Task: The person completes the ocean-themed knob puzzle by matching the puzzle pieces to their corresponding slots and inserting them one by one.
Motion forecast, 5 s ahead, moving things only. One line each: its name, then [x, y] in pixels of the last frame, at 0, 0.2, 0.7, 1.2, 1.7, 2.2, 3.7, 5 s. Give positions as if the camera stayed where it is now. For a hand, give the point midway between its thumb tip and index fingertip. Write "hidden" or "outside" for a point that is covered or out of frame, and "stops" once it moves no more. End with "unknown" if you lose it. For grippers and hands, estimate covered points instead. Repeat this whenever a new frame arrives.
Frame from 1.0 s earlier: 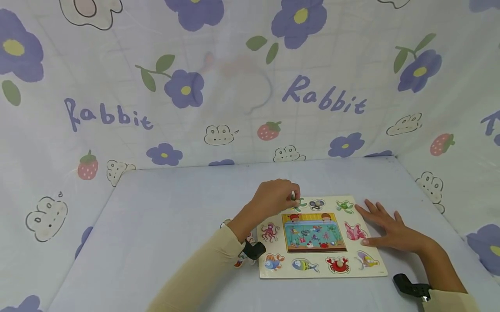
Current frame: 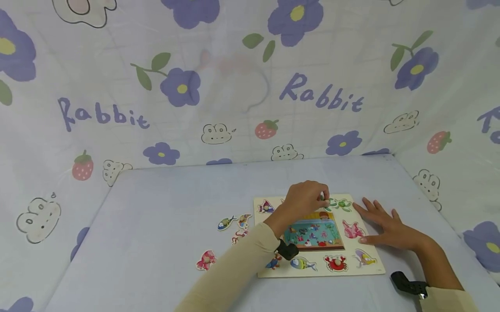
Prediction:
green turtle puzzle piece: [328, 204] [332, 204] [341, 206] stops
left hand: [325, 199] [330, 200] [335, 201] [340, 199] [339, 200] [342, 199] [339, 199] [325, 188]

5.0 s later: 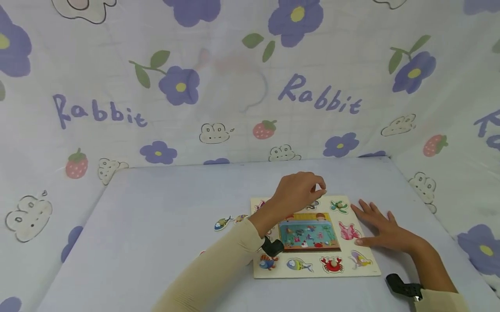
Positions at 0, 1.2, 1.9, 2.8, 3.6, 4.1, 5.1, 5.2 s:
pink starfish puzzle piece: [204, 261] [204, 261] [204, 261] [204, 261] [204, 260] [200, 253] [199, 246] [200, 245]
left hand: [322, 189] [283, 199] [250, 205] [215, 241] [213, 249] [210, 242] [209, 238] [209, 238]

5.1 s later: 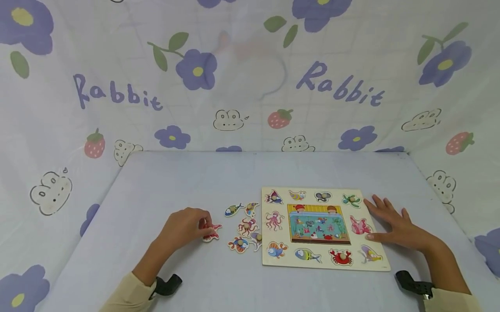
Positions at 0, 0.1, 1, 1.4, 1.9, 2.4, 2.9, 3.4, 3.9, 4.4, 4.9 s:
pink starfish puzzle piece: [210, 231] [210, 230] [210, 231] [210, 231] [219, 227] [247, 213] [272, 206] [302, 209] [328, 211] [347, 214] [354, 220]
left hand: [220, 224] [220, 224] [218, 223] [218, 224] [226, 221] [250, 209] [274, 204] [300, 205] [326, 206] [341, 208] [348, 212]

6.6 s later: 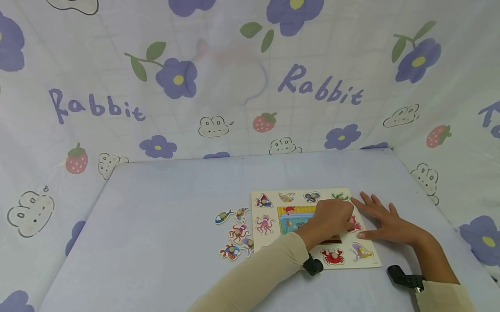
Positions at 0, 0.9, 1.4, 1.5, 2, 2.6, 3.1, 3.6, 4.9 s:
left hand: [345, 218] [342, 216] [327, 214] [322, 213] [298, 217] [272, 211] [242, 191] [230, 201] [222, 206]

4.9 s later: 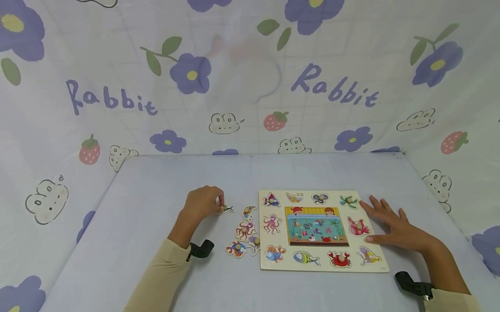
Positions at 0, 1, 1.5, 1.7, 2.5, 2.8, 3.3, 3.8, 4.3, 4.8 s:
blue and yellow striped fish puzzle piece: [223, 209] [224, 209] [227, 206] [233, 205] [257, 215] [261, 216] [273, 217] [296, 230] [305, 251] [308, 257]
left hand: [229, 204] [228, 205] [233, 202] [239, 202] [258, 211] [261, 212] [272, 215] [291, 226] [304, 242] [304, 246]

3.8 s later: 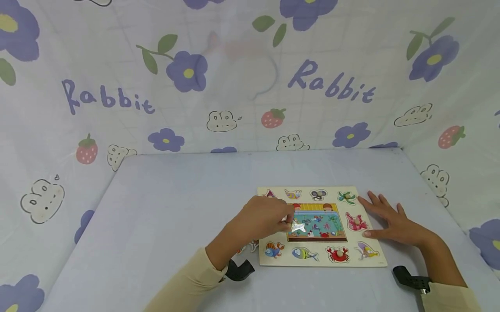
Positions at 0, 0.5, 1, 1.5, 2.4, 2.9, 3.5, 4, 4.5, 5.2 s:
blue and yellow striped fish puzzle piece: [294, 226] [304, 247] [307, 253] stops
left hand: [289, 223] [302, 238] [302, 242] [303, 244] [301, 246] [301, 247] [289, 226] [257, 205] [252, 206] [246, 203]

